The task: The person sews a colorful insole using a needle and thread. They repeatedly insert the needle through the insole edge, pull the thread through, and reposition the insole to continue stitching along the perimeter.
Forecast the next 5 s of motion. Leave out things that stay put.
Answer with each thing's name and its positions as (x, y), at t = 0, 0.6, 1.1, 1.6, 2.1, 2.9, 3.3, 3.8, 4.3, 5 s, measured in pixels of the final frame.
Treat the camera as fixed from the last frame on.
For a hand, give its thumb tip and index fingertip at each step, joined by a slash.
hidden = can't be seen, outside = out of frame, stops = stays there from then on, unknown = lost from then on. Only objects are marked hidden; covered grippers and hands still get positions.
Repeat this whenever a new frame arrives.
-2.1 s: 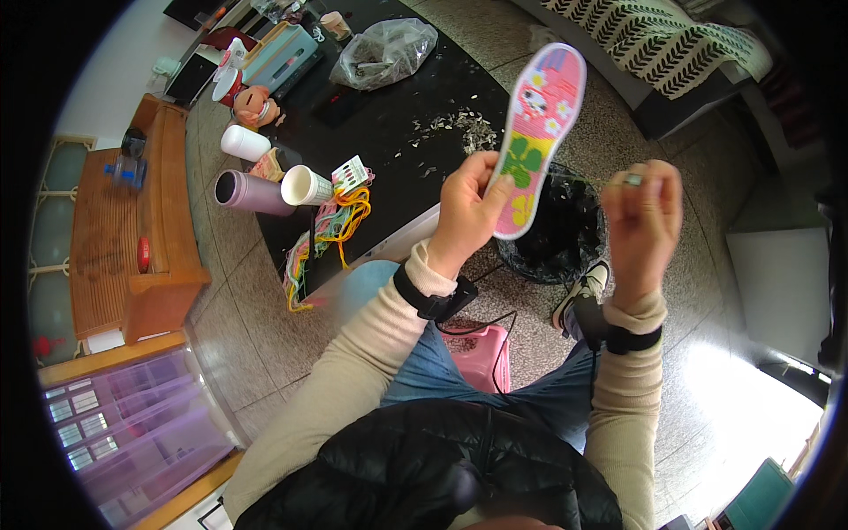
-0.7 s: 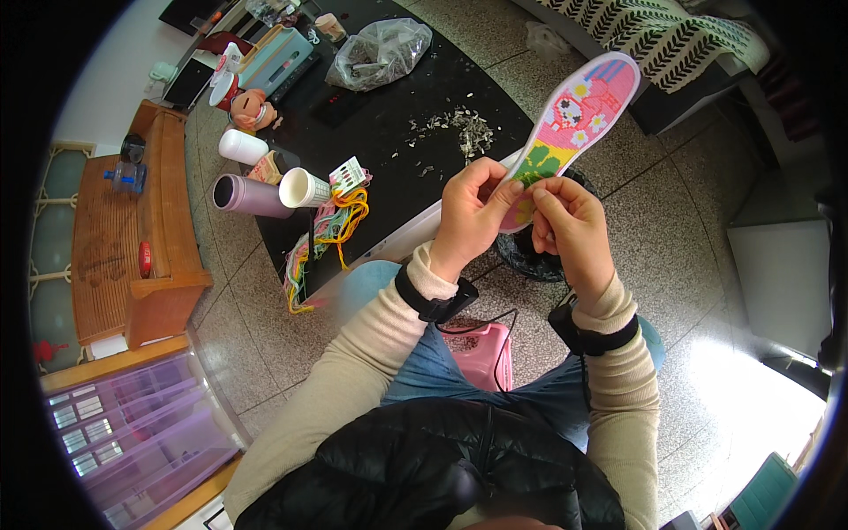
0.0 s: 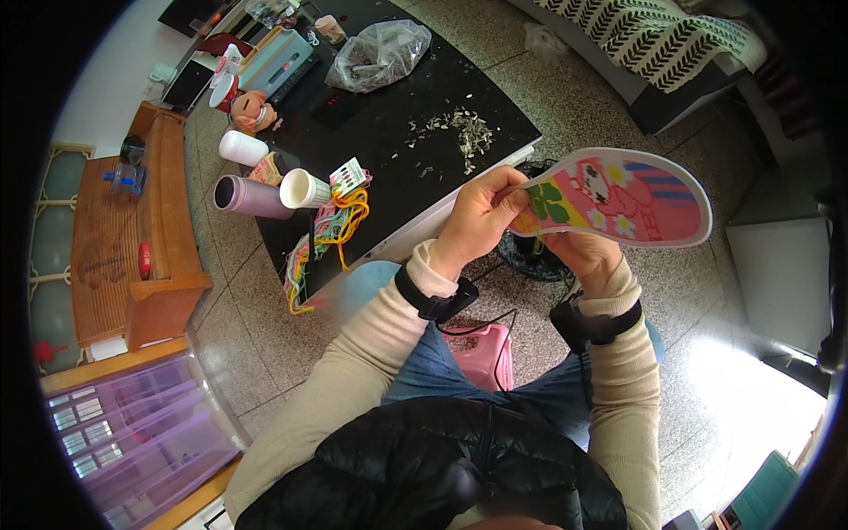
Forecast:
pink embroidered insole: (603, 199) (475, 112) (493, 121) (495, 121) (523, 129) (556, 154) (551, 141) (545, 124) (554, 129) (593, 163)
needle with green thread: (537, 244) (577, 177) (518, 181) (517, 182) (525, 186) (529, 190) (565, 175) (531, 179) (522, 181) (530, 190)
left hand: (528, 196)/(530, 196) (488, 169)/(490, 194) (496, 174)/(500, 208) (495, 174)/(502, 209) (506, 181)/(515, 202) (525, 194)/(521, 195) (515, 184)/(512, 182) (509, 172)/(506, 173) (514, 178)/(511, 180) (518, 187)/(518, 183)
right hand: (545, 201)/(539, 186) (616, 160)/(607, 160) (536, 197)/(528, 182) (535, 199)/(527, 182) (541, 199)/(535, 190) (539, 193)/(541, 181) (585, 165)/(579, 169) (542, 178)/(534, 179) (533, 180)/(522, 186) (545, 182)/(535, 190)

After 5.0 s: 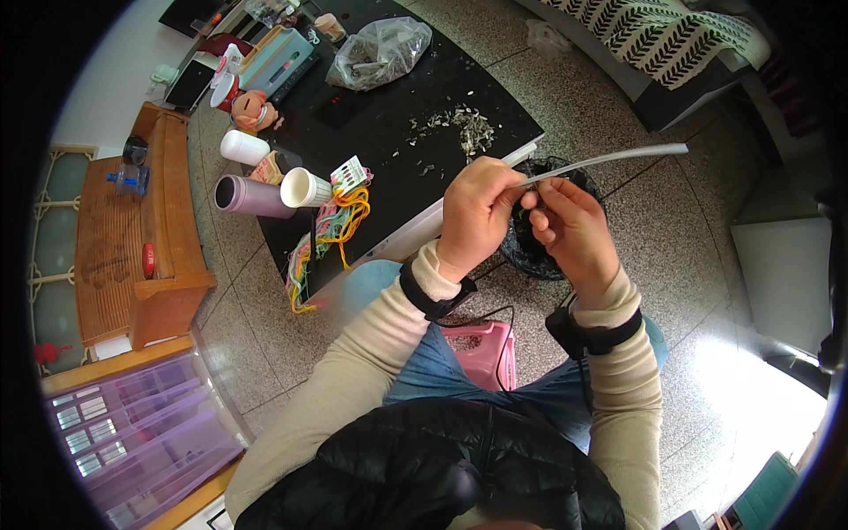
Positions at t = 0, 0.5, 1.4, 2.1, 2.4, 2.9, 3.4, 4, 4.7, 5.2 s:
pink embroidered insole: (596, 160) (600, 182) (486, 114) (490, 113) (492, 113) (562, 147) (557, 153) (559, 146) stops
needle with green thread: (531, 188) (528, 185) (522, 179) (511, 176) (511, 176) hidden hidden hidden hidden hidden
left hand: (519, 184)/(519, 181) (528, 194)/(534, 197) (493, 172)/(495, 200) (491, 174)/(498, 207) (490, 174)/(497, 206) (509, 178)/(522, 186) (511, 184)/(510, 197) (511, 181)/(518, 191) (519, 186)/(528, 197) (524, 186)/(535, 200)
right hand: (547, 180)/(537, 188) (548, 192)/(538, 174) (539, 187)/(532, 175) (531, 197)/(519, 175) (531, 197)/(518, 175) (535, 192)/(526, 186) (537, 198)/(527, 194) (539, 190)/(526, 185) (542, 202)/(533, 182) (542, 201)/(536, 183)

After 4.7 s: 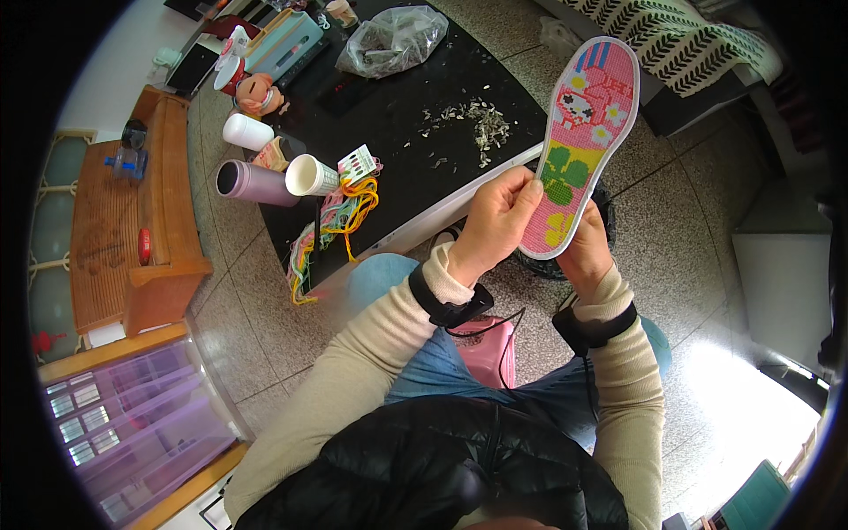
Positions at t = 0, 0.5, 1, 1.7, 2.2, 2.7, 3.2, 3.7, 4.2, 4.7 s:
pink embroidered insole: (579, 144) (585, 145) (587, 155) (589, 167) (592, 152) (587, 156) (565, 146) (573, 133) (575, 134) (605, 157)
needle with green thread: hidden hidden hidden hidden hidden (555, 191) (589, 174) (546, 184) stops
left hand: (538, 186)/(545, 197) (543, 187)/(553, 201) (548, 192)/(556, 204) (549, 192)/(547, 210) (555, 197)/(544, 201) (552, 200)/(542, 205) (539, 185)/(530, 193) (538, 178)/(528, 179) (537, 179)/(530, 182) (536, 186)/(535, 180)
right hand: (558, 203)/(550, 183) (559, 202)/(553, 184) (563, 204)/(554, 189) (575, 194)/(567, 188) (575, 179)/(579, 179) (571, 177)/(578, 185) (619, 162)/(610, 167) (558, 186)/(548, 189) (553, 186)/(544, 195) (557, 192)/(546, 197)

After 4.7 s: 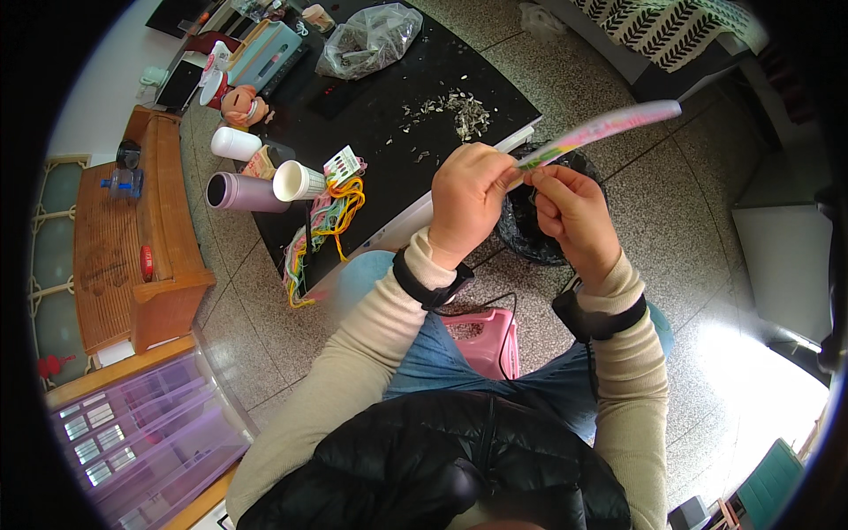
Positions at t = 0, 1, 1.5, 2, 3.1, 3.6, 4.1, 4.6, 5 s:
pink embroidered insole: (584, 135) (531, 105) (474, 104) (494, 104) (574, 148) (544, 138) (556, 139) (547, 126) (562, 118)
needle with green thread: (526, 175) (547, 165) (539, 161) (518, 154) hidden hidden (553, 154) (609, 147) (525, 165)
left hand: (516, 171)/(514, 165) (493, 150)/(504, 172) (484, 152)/(502, 170) (491, 159)/(515, 183) (523, 173)/(527, 186) (510, 167)/(508, 174) (525, 176)/(518, 179) (511, 161)/(508, 168) (517, 164)/(514, 166)
right hand: (538, 175)/(527, 181) (586, 151)/(580, 157) (555, 144)/(547, 152) (534, 165)/(530, 154) (533, 181)/(529, 163) (591, 143)/(598, 140) (569, 153)/(567, 153) (639, 139)/(624, 139) (536, 163)/(526, 168)

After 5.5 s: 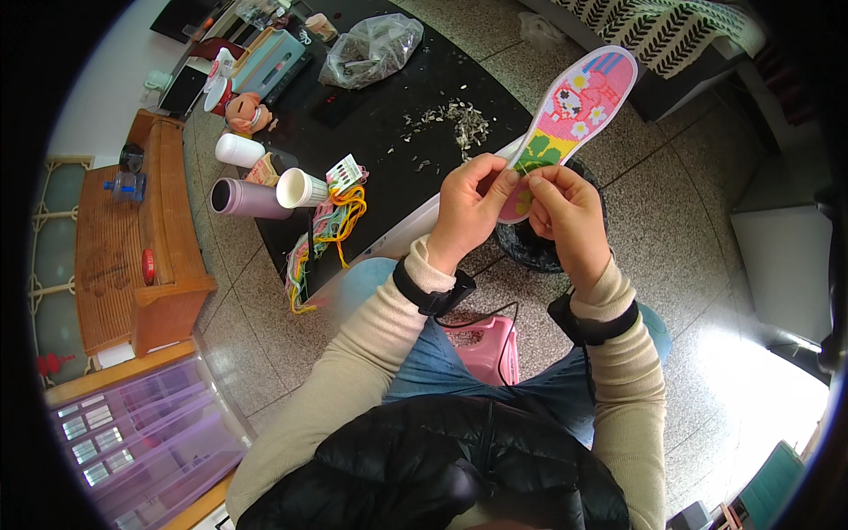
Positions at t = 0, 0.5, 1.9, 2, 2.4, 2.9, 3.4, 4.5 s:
pink embroidered insole: (562, 130) (584, 156) (491, 103) (484, 102) (478, 107) (487, 109) (491, 109) (555, 149)
needle with green thread: (525, 172) (524, 181) (529, 169) (532, 173) (575, 162) (516, 165) (516, 168) hidden
left hand: (517, 175)/(512, 173) (501, 176)/(504, 168) (488, 164)/(507, 181) (485, 162)/(501, 181) (485, 162)/(501, 188) (490, 171)/(507, 192) (489, 171)/(511, 194) (510, 175)/(511, 183)
right hand: (533, 174)/(526, 182) (541, 176)/(532, 178) (565, 157)/(560, 162) (573, 157)/(566, 163) (560, 158)/(555, 158) (533, 176)/(526, 165) (532, 179)/(527, 167) (590, 151)/(597, 144)

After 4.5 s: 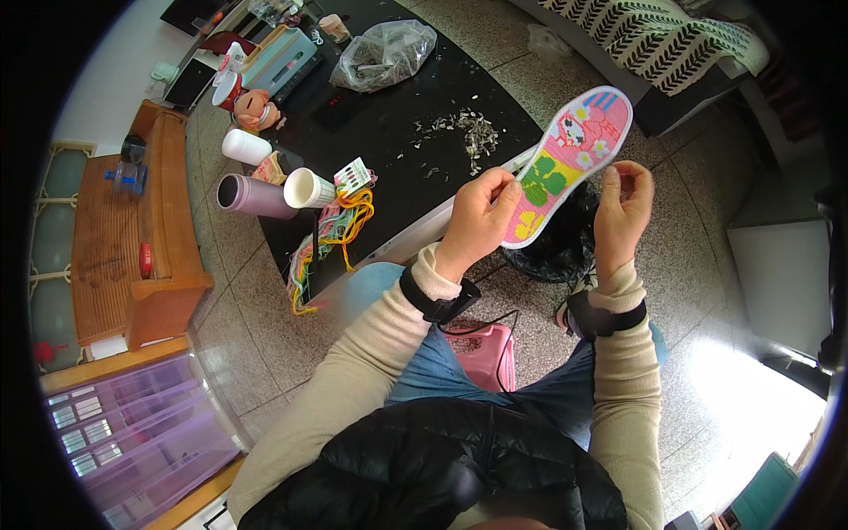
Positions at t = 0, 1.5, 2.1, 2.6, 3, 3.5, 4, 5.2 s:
pink embroidered insole: (564, 163) (566, 143) (595, 176) (590, 242) (533, 121) (493, 124) (500, 127) (558, 161)
needle with green thread: hidden (535, 185) (536, 199) (547, 187) (556, 177) (525, 176) (524, 179) (533, 180)
left hand: (520, 186)/(520, 193) (526, 186)/(526, 189) (525, 195)/(530, 188) (534, 204)/(536, 203) (505, 174)/(512, 189) (503, 175)/(509, 205) (506, 178)/(510, 210) (529, 194)/(527, 198)
right hand: (597, 166)/(604, 159) (542, 188)/(533, 192) (551, 190)/(541, 193) (561, 205)/(547, 195) (605, 162)/(598, 167) (540, 188)/(536, 178) (539, 189)/(535, 177) (543, 191)/(543, 178)

